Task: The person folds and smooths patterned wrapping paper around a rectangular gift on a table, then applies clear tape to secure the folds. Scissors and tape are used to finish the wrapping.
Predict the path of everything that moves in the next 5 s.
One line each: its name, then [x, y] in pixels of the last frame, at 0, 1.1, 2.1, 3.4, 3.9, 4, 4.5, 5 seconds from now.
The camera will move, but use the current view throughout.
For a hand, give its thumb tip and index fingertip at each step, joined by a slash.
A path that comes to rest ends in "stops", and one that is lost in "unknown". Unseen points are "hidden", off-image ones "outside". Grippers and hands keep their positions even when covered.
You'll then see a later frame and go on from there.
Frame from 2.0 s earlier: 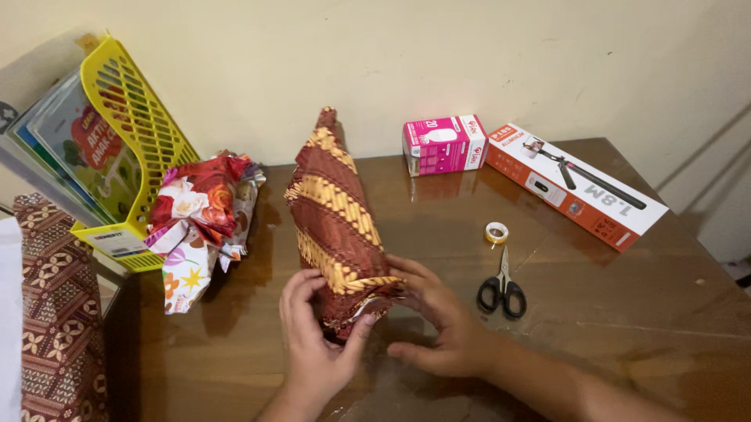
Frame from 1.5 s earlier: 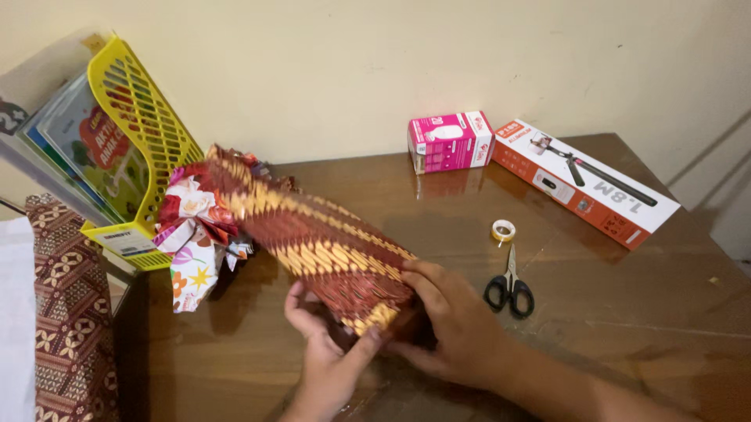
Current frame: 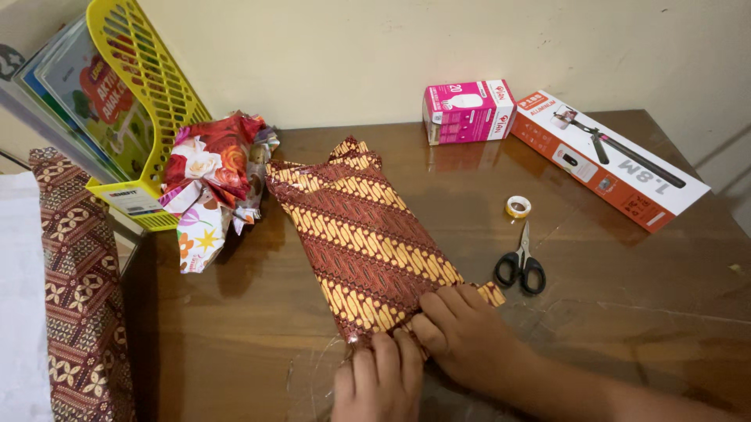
gift wrapped in brown batik paper: [367, 244] [362, 234] [359, 230] stops
left hand: [396, 354]/[384, 331] [390, 336]/[382, 311] [383, 336]/[389, 317] [382, 331]/[380, 319] [376, 330]/[379, 317] [376, 327]/[379, 316] [366, 335]/[376, 307] [399, 339]/[390, 324]
right hand: [420, 341]/[418, 321] [412, 334]/[414, 301] [417, 325]/[413, 304] [419, 324]/[407, 298] [422, 319]/[406, 295] [422, 320]/[407, 297] [427, 311]/[426, 289] [429, 318]/[414, 292]

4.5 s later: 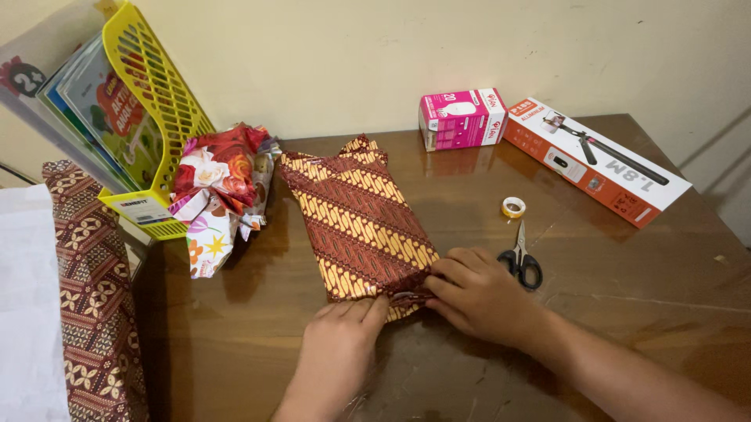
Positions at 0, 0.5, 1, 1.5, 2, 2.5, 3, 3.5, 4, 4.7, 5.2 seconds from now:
gift wrapped in brown batik paper: [359, 227] [362, 228] [362, 228] [363, 226] [378, 227] [383, 224] [380, 225] [380, 221] [373, 223] [370, 181] [362, 157]
left hand: [371, 332]/[381, 304] [403, 335]/[394, 321] [398, 324]/[393, 303] [400, 317]/[397, 301] [389, 302]/[389, 284] [384, 303]/[403, 263] [362, 315]/[364, 291] [363, 310]/[363, 301] [360, 329]/[358, 301] [365, 251]/[320, 197] [410, 151]/[365, 122]
right hand: [430, 307]/[428, 285] [432, 313]/[417, 288] [434, 311]/[422, 286] [429, 304]/[427, 295] [450, 290]/[438, 270] [447, 297]/[429, 275] [442, 296]/[433, 283] [440, 291]/[436, 277] [405, 307]/[407, 287] [406, 242]/[401, 225] [453, 152]/[409, 124]

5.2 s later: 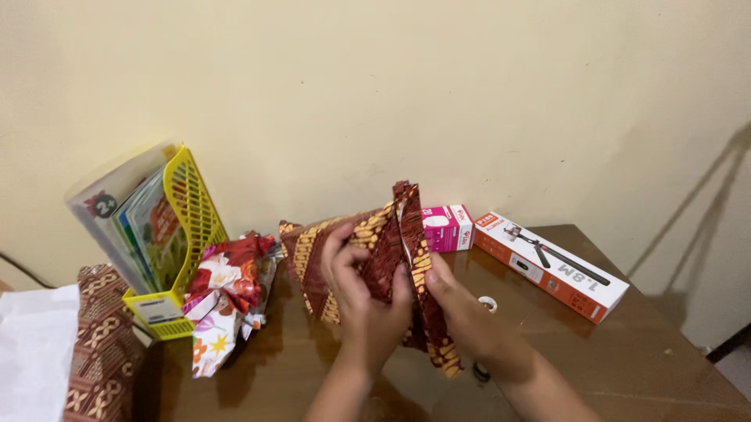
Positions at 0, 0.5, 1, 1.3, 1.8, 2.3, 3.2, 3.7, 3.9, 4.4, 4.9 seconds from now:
gift wrapped in brown batik paper: [366, 270] [374, 272] [395, 287] [401, 289] [376, 300] [401, 331] [407, 350] [385, 305] [370, 302] [352, 308] [350, 313]
left hand: [401, 265]/[370, 246] [403, 280]/[400, 259] [417, 294]/[388, 234] [427, 311]/[405, 241] [469, 353]/[474, 281] [495, 392]/[507, 309] [509, 355]/[513, 337] [454, 329]/[462, 306] [458, 323]/[458, 292] [450, 353]/[452, 294] [436, 351]/[446, 284]
right hand: [430, 268]/[400, 245] [425, 276]/[410, 259] [430, 293]/[431, 235] [445, 302]/[420, 262] [483, 271]/[431, 259] [500, 304]/[455, 304] [508, 355]/[464, 327] [466, 311]/[432, 267] [488, 294]/[476, 247] [478, 273]/[471, 266] [479, 289]/[471, 279]

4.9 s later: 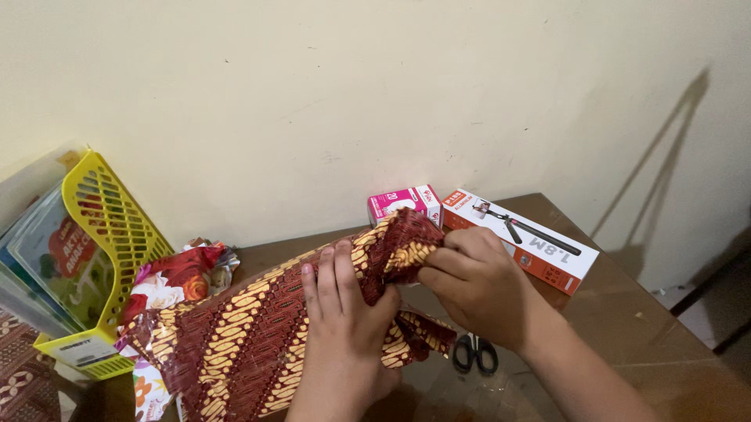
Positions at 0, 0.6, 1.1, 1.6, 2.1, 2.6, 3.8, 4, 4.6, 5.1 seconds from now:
gift wrapped in brown batik paper: [285, 334] [304, 331] [325, 339] [339, 340] [326, 327] [335, 333] [341, 347] [332, 346] [324, 354] [312, 348]
left hand: [392, 358]/[396, 284] [415, 360]/[411, 304] [427, 352]/[430, 315] [422, 375]/[429, 318] [395, 386]/[376, 288] [398, 401]/[389, 310] [377, 381]/[398, 329] [377, 390]/[390, 324] [389, 403]/[397, 319] [388, 409]/[387, 319]
right hand: [432, 286]/[422, 276] [451, 261]/[450, 240] [465, 261]/[445, 249] [476, 260]/[447, 233] [463, 342]/[432, 330] [468, 339]/[445, 334] [476, 373]/[435, 363] [467, 343]/[438, 334] [426, 324]/[424, 294] [439, 326]/[431, 318]

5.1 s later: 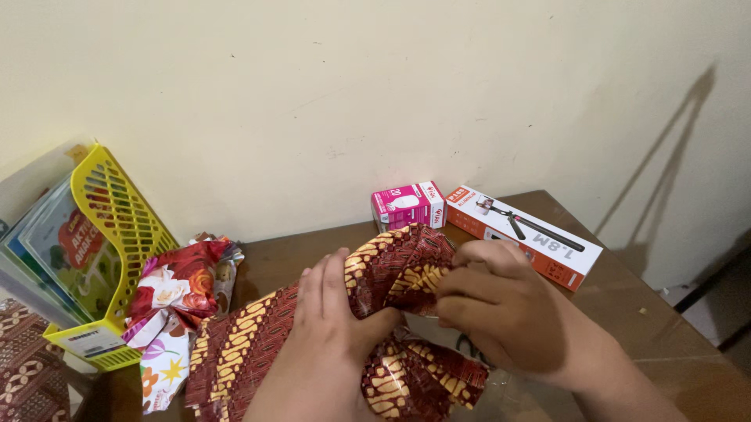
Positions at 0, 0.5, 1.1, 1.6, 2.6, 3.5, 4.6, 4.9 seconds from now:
gift wrapped in brown batik paper: [323, 342] [334, 343] [327, 342] [321, 339] [321, 339] [305, 351] [316, 368] [316, 368]
small yellow tape roll: [467, 286] [467, 286] [467, 286] [467, 286] [467, 286] [467, 286] [474, 322] [465, 326]
left hand: [398, 403]/[397, 314] [382, 364]/[407, 326] [395, 382]/[402, 322] [383, 409]/[392, 303] [392, 409]/[400, 308] [374, 404]/[381, 303] [448, 349]/[457, 309] [447, 352]/[456, 313]
right hand: [450, 321]/[443, 313] [463, 309]/[454, 300] [457, 330]/[458, 314] [469, 355]/[468, 327] [463, 299]/[472, 303] [472, 286]/[470, 264] [505, 321]/[480, 314] [488, 310]/[463, 304]

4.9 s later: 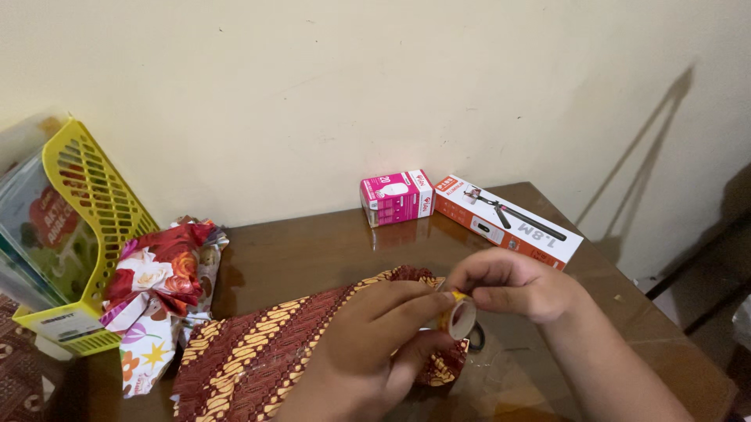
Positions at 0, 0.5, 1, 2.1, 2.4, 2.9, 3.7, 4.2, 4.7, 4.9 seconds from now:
small yellow tape roll: [458, 315] [464, 334] [443, 291] [426, 264] [426, 263] [424, 266] [433, 272] [461, 284] [463, 283] [454, 271]
left hand: [441, 341]/[453, 302] [432, 333]/[436, 320] [441, 325]/[429, 274] [415, 299]/[407, 289] [411, 301]/[405, 289] [408, 295]/[401, 285] [410, 310]/[405, 297] [411, 326]/[416, 299] [393, 311]/[397, 289] [392, 315]/[398, 271]
right hand: [478, 300]/[453, 294] [476, 312]/[453, 316] [468, 269]/[444, 282] [458, 270]/[432, 266] [458, 269]/[432, 267] [454, 276]/[431, 271] [458, 261]/[439, 276] [474, 273]/[472, 291] [481, 283]/[472, 284] [465, 272]/[464, 278]

